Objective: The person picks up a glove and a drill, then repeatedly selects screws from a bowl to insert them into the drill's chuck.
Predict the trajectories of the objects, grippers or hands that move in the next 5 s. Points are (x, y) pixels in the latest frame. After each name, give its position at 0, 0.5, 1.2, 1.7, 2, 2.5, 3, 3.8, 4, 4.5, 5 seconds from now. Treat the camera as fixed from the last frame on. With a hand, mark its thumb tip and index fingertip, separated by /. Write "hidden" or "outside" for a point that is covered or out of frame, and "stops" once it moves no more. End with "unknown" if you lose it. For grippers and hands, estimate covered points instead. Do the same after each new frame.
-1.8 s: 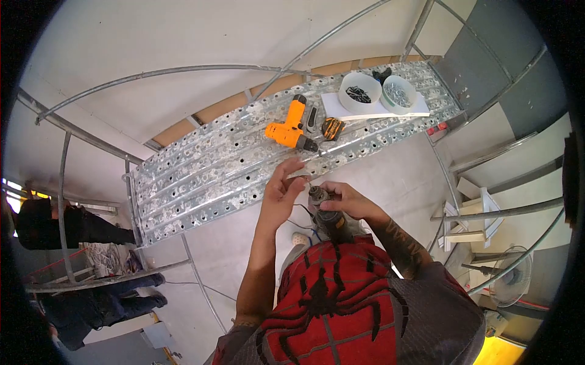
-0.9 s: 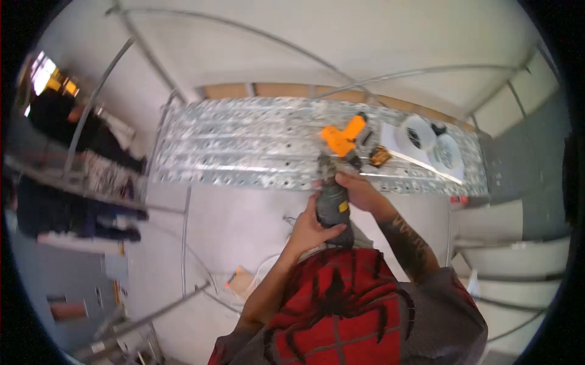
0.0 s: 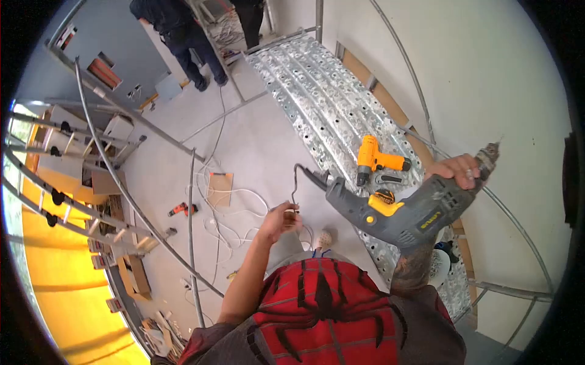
gray corded drill: (428, 210) (477, 332) (458, 323) (315, 281) (308, 272) (307, 268) (305, 272) (299, 281) (289, 286) (305, 290) (320, 290)
small black chuck key: hidden hidden (221, 224) (234, 239) (240, 248) (286, 257) (282, 247) (271, 259) hidden hidden hidden
left hand: (289, 200)/(300, 208) (287, 211)/(289, 213) (229, 226)/(234, 222) (243, 247)/(235, 246) (243, 255)/(240, 249) (279, 257)/(282, 255) (275, 246)/(284, 249) (267, 254)/(271, 260) (264, 238)/(275, 256) (272, 255)/(280, 258) (300, 256)/(306, 260)

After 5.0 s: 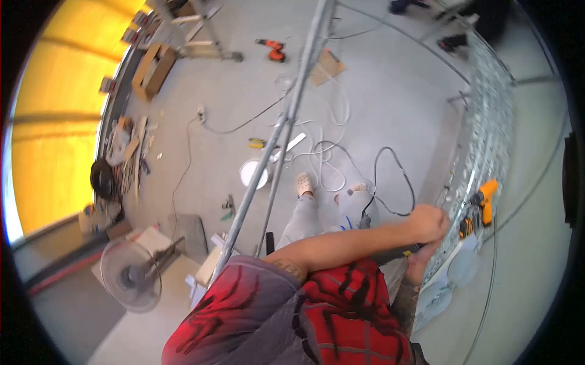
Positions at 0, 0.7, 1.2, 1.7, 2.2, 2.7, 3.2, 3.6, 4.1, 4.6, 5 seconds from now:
gray corded drill: (402, 251) (382, 222) (331, 241) (488, 277) (409, 305) (411, 298) (425, 283) (423, 276) (412, 258) (442, 199) (408, 205)
small black chuck key: hidden hidden hidden hidden hidden (440, 284) (447, 264) (448, 258) (431, 238) (431, 169) hidden
left hand: (448, 217)/(435, 220) (373, 174)/(372, 178) (291, 247)/(297, 238) (508, 280)/(502, 255) (451, 299)/(443, 292) (446, 282)/(443, 279) (454, 260)/(448, 260) (453, 250)/(447, 255) (435, 231)/(430, 241) (437, 157)/(431, 180) (377, 172)/(392, 188)
right hand: (443, 226)/(430, 215) (373, 168)/(362, 181) (294, 223)/(311, 229) (515, 259)/(487, 255) (445, 302)/(425, 289) (424, 303)/(428, 287) (442, 280)/(438, 265) (442, 269)/(436, 254) (420, 251)/(419, 236) (435, 205)/(439, 184) (399, 206)/(401, 191)

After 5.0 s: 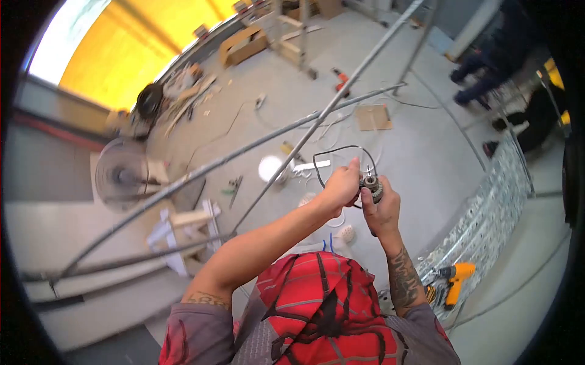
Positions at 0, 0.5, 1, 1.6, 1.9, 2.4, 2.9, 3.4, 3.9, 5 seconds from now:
gray corded drill: (370, 196) (316, 241) (256, 245) (220, 241) (265, 221) (351, 241) (436, 183) (495, 135) (512, 63) (505, 69)
small black chuck key: hidden hidden hidden hidden hidden hidden (399, 138) (425, 109) hidden hidden
left hand: (356, 159)/(364, 180) (297, 187)/(313, 203) (217, 219)/(235, 229) (208, 235)/(217, 243) (258, 202)/(263, 214) (361, 196)/(356, 210) (404, 131)/(398, 138) (426, 108)/(426, 108) (467, 72)/(467, 73) (487, 75)/(496, 68)
right hand: (361, 187)/(370, 185) (305, 218)/(315, 213) (231, 230)/(243, 231) (208, 245)/(224, 242) (254, 217)/(269, 224) (357, 216)/(352, 227) (446, 159)/(438, 170) (499, 116)/(490, 125) (515, 55)/(511, 62) (522, 68)/(515, 66)

